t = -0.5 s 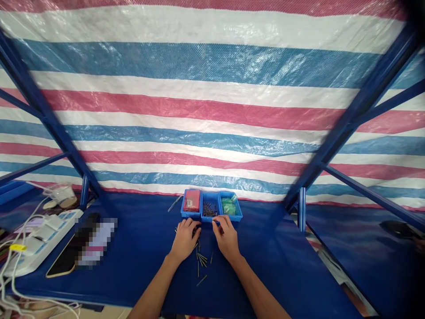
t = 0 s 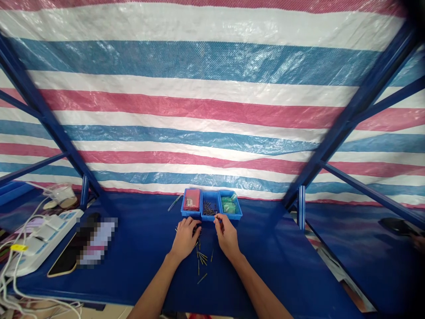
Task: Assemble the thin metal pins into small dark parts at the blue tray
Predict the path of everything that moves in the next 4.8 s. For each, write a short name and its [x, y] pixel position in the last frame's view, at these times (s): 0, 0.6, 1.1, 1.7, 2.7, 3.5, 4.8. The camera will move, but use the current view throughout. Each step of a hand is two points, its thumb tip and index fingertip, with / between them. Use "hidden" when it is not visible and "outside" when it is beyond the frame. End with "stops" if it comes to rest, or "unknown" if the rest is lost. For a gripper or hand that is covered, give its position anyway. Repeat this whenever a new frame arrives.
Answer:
right hand: [217, 220]/[214, 218] [215, 221]/[216, 223] [214, 221]/[211, 223] [215, 217]/[212, 224] [201, 236]/[205, 237] [203, 233]/[204, 236] [208, 229]/[206, 234]

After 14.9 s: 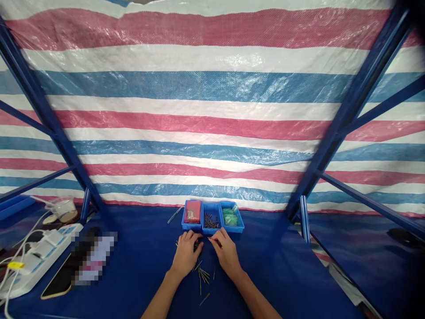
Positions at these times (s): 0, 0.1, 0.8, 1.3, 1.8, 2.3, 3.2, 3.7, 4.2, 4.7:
right hand: [212, 236]/[212, 244] [212, 237]/[211, 242] [211, 236]/[211, 242] [212, 235]/[215, 239] [212, 235]/[211, 236] [212, 235]/[214, 240] [213, 236]/[206, 234] [212, 237]/[210, 240] [214, 235]/[208, 236] [212, 237]/[209, 240]

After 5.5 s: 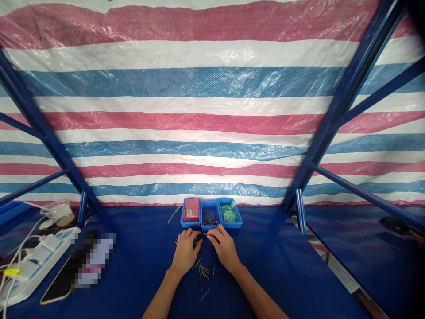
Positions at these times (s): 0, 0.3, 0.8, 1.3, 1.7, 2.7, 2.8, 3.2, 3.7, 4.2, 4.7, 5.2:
thin metal pin: [205, 235] [208, 234] [208, 233] [209, 232] [208, 224] hidden hidden hidden hidden hidden hidden hidden
right hand: [210, 233]/[207, 236] [213, 231]/[212, 237] [212, 231]/[212, 237] [212, 231]/[210, 235] [214, 231]/[206, 224] [216, 230]/[211, 218] [215, 230]/[212, 217] [215, 230]/[210, 218] [197, 256]/[204, 248] [206, 241]/[205, 245] [210, 237]/[205, 238] [210, 237]/[205, 241]

